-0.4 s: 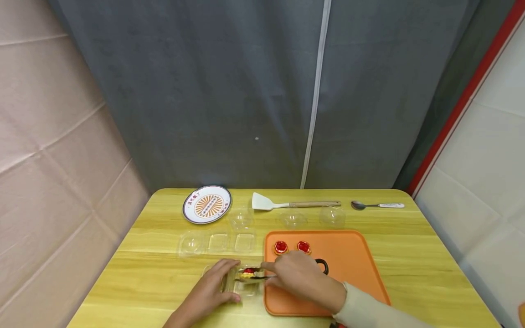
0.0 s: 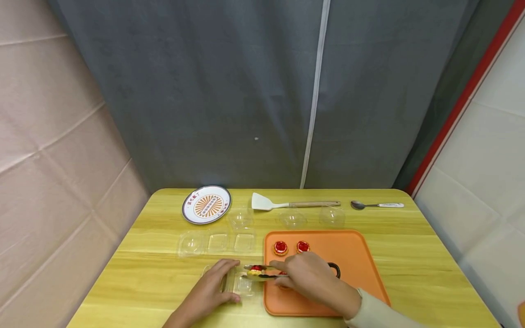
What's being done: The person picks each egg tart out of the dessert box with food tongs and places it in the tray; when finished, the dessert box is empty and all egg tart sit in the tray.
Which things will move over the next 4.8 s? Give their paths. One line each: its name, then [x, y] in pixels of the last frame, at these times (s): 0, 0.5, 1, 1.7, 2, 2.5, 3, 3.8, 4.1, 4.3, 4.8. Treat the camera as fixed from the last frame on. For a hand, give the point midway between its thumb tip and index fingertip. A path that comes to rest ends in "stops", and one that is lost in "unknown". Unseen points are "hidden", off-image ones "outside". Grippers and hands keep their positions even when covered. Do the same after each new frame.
metal food tongs: [282, 272] [296, 273] [315, 273] [337, 279] [341, 279] [340, 280] [341, 283] [349, 289] [356, 278] [366, 271] [399, 265]
egg tart with red topping: [256, 271] [270, 268] [287, 266] [309, 268] [314, 269] [312, 272] [306, 272] [307, 279] stops
right hand: [272, 280] [285, 279] [304, 277] [325, 282] [329, 281] [328, 282] [328, 286] [338, 291] [350, 279] [365, 274] [403, 258]

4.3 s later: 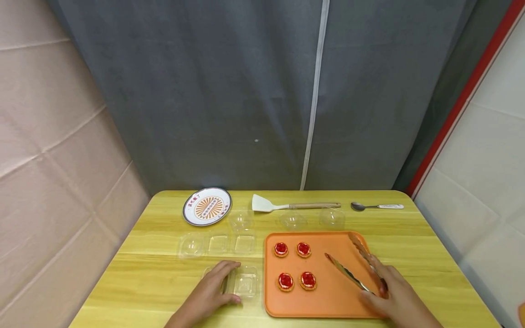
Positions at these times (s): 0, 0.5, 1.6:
metal food tongs: [367, 272] [399, 266] [406, 270]
right hand: [365, 275] [403, 259] [410, 264]

